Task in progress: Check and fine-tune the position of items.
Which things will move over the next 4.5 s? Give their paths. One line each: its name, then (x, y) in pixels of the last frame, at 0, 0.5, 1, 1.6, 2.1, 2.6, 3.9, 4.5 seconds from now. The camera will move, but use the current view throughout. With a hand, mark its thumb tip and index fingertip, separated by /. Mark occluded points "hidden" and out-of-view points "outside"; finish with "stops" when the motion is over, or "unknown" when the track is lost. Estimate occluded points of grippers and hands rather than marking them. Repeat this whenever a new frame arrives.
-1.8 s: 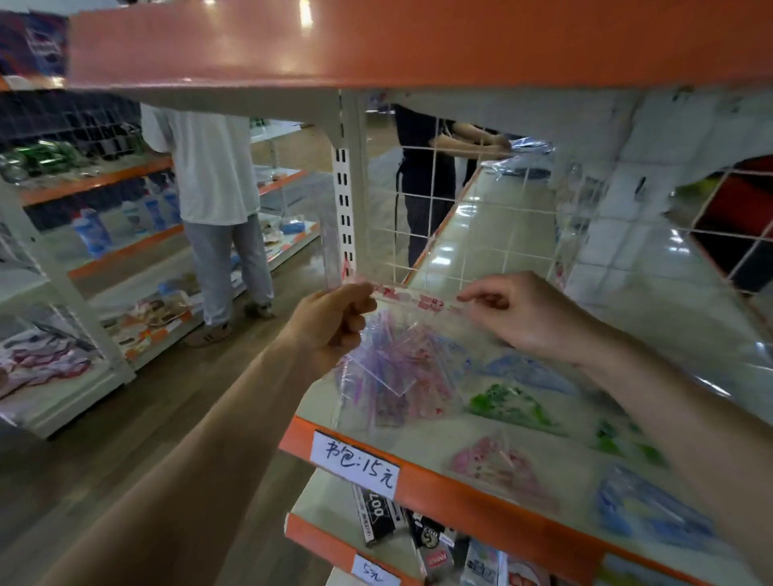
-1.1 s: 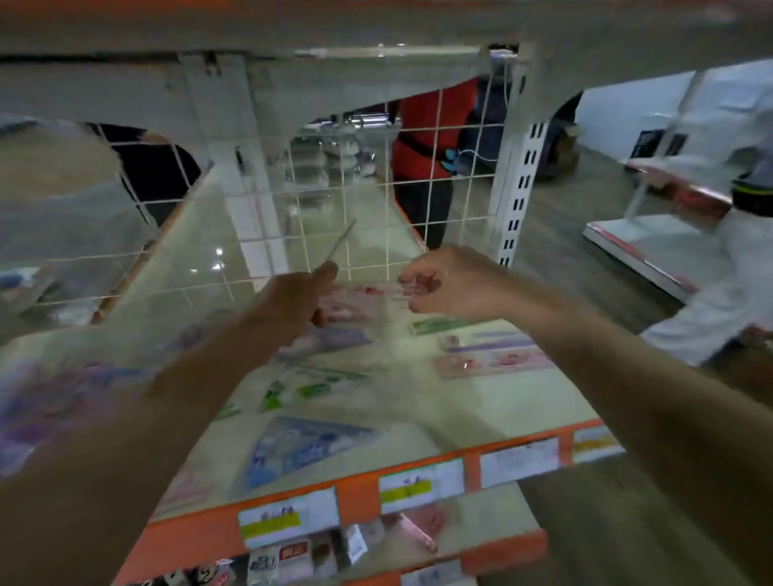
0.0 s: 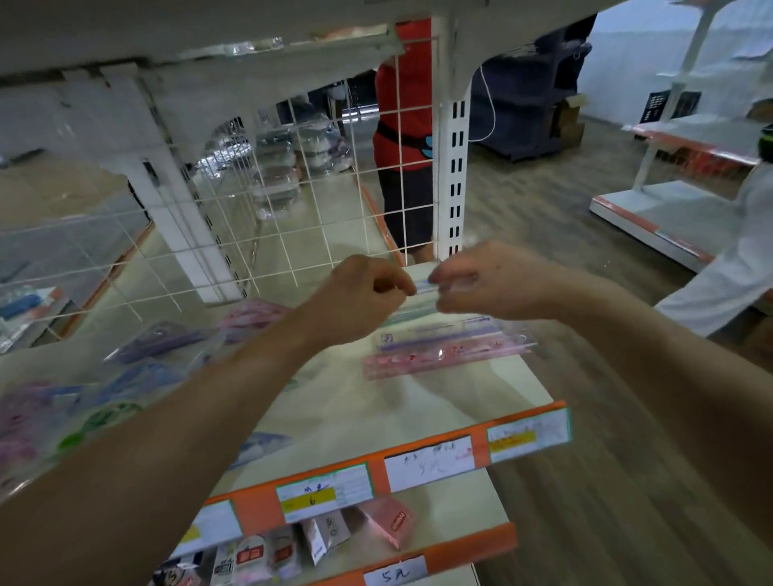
clear lilac straight ruler: (420, 288) (430, 284) (424, 290) (424, 331) (432, 333) stops
left hand: (399, 292)/(416, 294) (399, 306)/(402, 276) (388, 306)/(391, 274) (346, 326)/(344, 299) (311, 331)/(314, 314) (152, 356)/(162, 328) outside outside
right hand: (437, 297)/(424, 284) (463, 294)/(447, 270) (454, 290)/(437, 271) (449, 320)/(429, 300) (423, 322)/(409, 306) (233, 338)/(233, 329) outside outside

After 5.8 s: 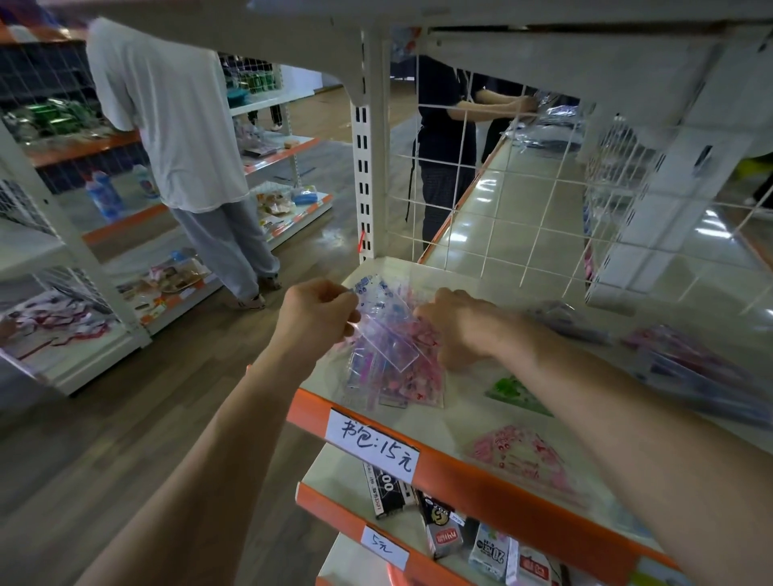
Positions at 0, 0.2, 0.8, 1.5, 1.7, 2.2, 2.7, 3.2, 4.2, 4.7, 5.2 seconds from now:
pink patterned set square: (419, 332) (422, 320) (503, 276) (574, 322) (570, 329) (549, 377) (519, 450) (521, 456) stops
blue patterned set square: (373, 294) (375, 290) (438, 276) (565, 325) (556, 334) (521, 327) (516, 328) (644, 365) (606, 336) (576, 320) (557, 343)
left hand: (352, 296)/(358, 300) (351, 290)/(356, 293) (406, 282)/(409, 277) (540, 338)/(547, 329) (534, 341)/(542, 334) (483, 331)/(493, 327) (475, 330)/(479, 329) (556, 360)/(567, 358) (539, 338)/(549, 340) (520, 309)/(527, 312) (491, 317)/(489, 317)
right hand: (443, 351)/(417, 315) (431, 343)/(419, 315) (523, 273)/(541, 244) (629, 340)/(628, 334) (630, 362)/(624, 334) (599, 403)/(594, 379) (566, 460)/(571, 430) (652, 388)/(660, 388) (620, 356)/(613, 320) (590, 327)/(593, 314) (583, 354)/(606, 351)

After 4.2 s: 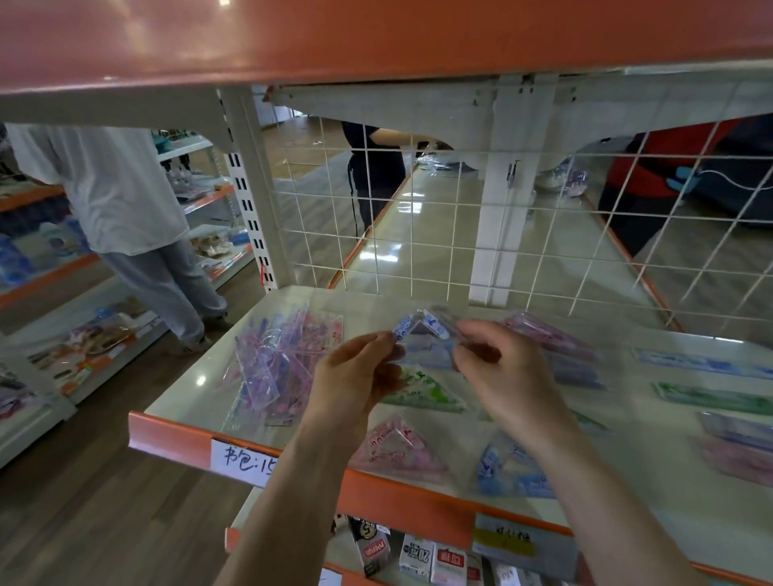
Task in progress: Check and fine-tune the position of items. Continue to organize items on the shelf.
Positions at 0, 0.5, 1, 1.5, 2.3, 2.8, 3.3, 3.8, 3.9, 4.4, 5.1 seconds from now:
blue patterned set square: (424, 330) (429, 321) (419, 343) hidden hidden hidden (424, 350) stops
clear set square with pink spots: hidden hidden hidden hidden hidden (316, 340) (295, 320) (225, 326) (215, 323) (190, 336) (207, 337)
left hand: (390, 340)/(399, 341) (386, 317)/(391, 319) (370, 328)/(372, 328) (282, 329)/(283, 317) (257, 339)/(265, 326) (262, 339)/(269, 328) (270, 326)/(278, 317) (220, 323)/(227, 326) (210, 326)/(217, 329) (178, 337)/(193, 338) (198, 333)/(208, 336)
right hand: (449, 345)/(445, 315) (449, 324)/(453, 313) (451, 349)/(460, 343) (349, 336)/(352, 317) (310, 355)/(314, 334) (331, 353)/(311, 335) (304, 319)/(308, 308) (265, 374)/(273, 351) (238, 377)/(260, 355) (245, 381)/(247, 372) (261, 390)/(263, 379)

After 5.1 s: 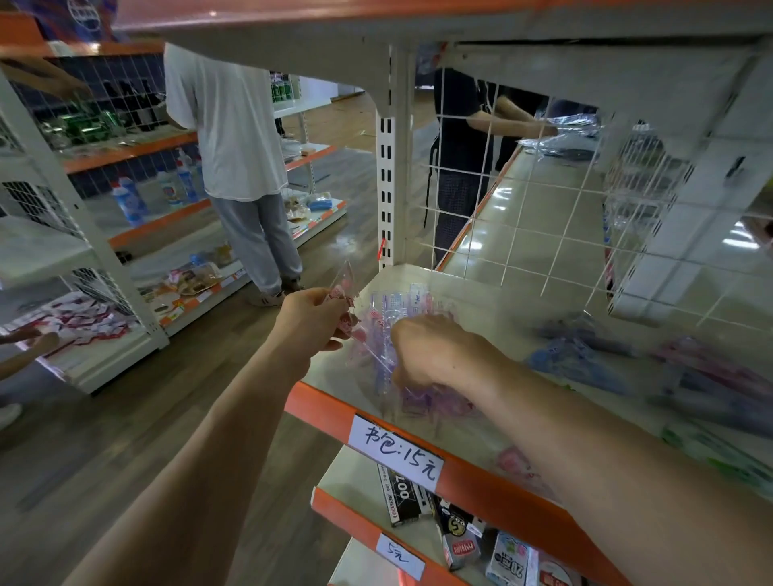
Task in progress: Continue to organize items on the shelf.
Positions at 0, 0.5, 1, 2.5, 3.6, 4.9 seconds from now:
clear set square with pink spots: (350, 308) (350, 306) (329, 282) outside outside (628, 377)
clear purple ruler in sleeve: (384, 356) (379, 354) (390, 310) outside outside outside
left hand: (342, 303)/(352, 308) (343, 298)/(351, 302) (322, 279)/(299, 245) outside outside (607, 370)/(601, 370)
right hand: (402, 373)/(409, 363) (367, 355)/(385, 345) (402, 305)/(399, 312) outside outside (636, 406)/(624, 313)

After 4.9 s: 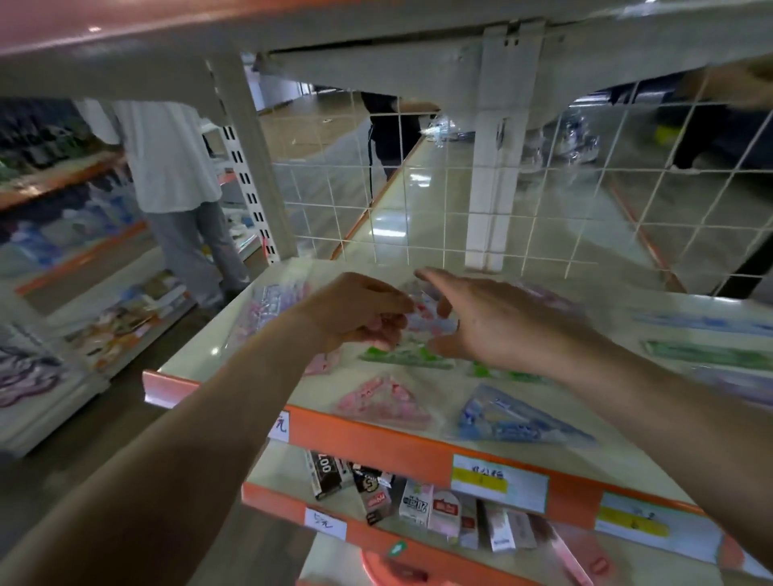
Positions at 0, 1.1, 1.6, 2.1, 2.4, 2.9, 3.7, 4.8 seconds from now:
clear set square with pink spots: (423, 312) (381, 399) stops
long pink set square: hidden hidden hidden hidden hidden (278, 344) (311, 269) (525, 257)
left hand: (410, 310)/(411, 312) (302, 288)/(303, 297) (255, 270)/(263, 273) (261, 282)/(268, 284) (270, 286)/(281, 281) (242, 265)/(249, 266) (293, 278)/(304, 272) (490, 259)/(496, 268)
right hand: (424, 332)/(408, 261) (370, 393)/(368, 350) (293, 333)/(321, 317) (287, 345)/(318, 329) (282, 293)/(277, 288) (283, 357)/(325, 349) (357, 237)/(358, 250) (509, 285)/(518, 227)

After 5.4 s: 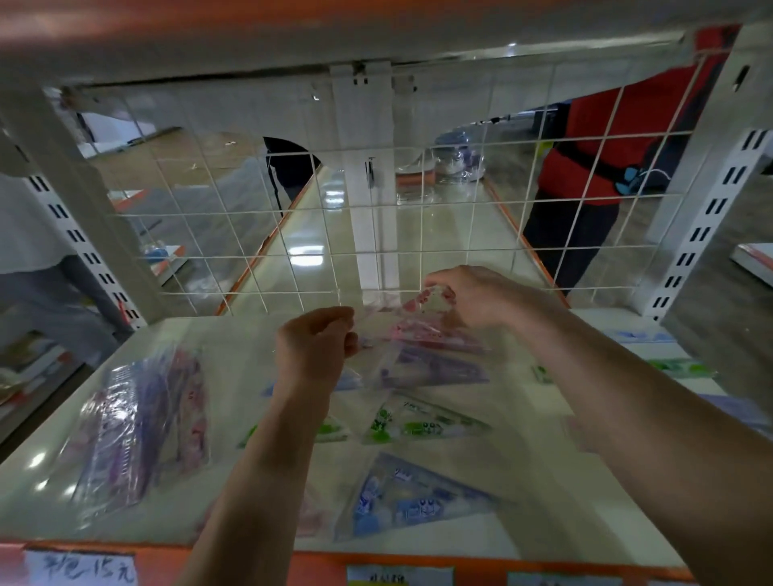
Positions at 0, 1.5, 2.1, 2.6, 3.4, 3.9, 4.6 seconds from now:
long pink set square: (431, 314) hidden (398, 355) stops
small pink printed set square: (374, 324) (317, 356) (270, 489) (284, 490) stops
transparent pale set square: hidden (267, 336) (224, 374) (277, 375) (268, 374) (253, 405) (258, 490)
left hand: (341, 321)/(354, 309) (235, 342)/(242, 322) (204, 386)/(196, 353) (237, 379)/(247, 370) (236, 396)/(247, 382) (235, 410)/(247, 405) (151, 391)/(166, 392)
right hand: (450, 316)/(422, 275) (319, 386)/(311, 336) (239, 538)/(235, 455) (296, 361)/(294, 374) (286, 357)/(268, 330) (243, 435)/(220, 356) (225, 511)/(228, 449)

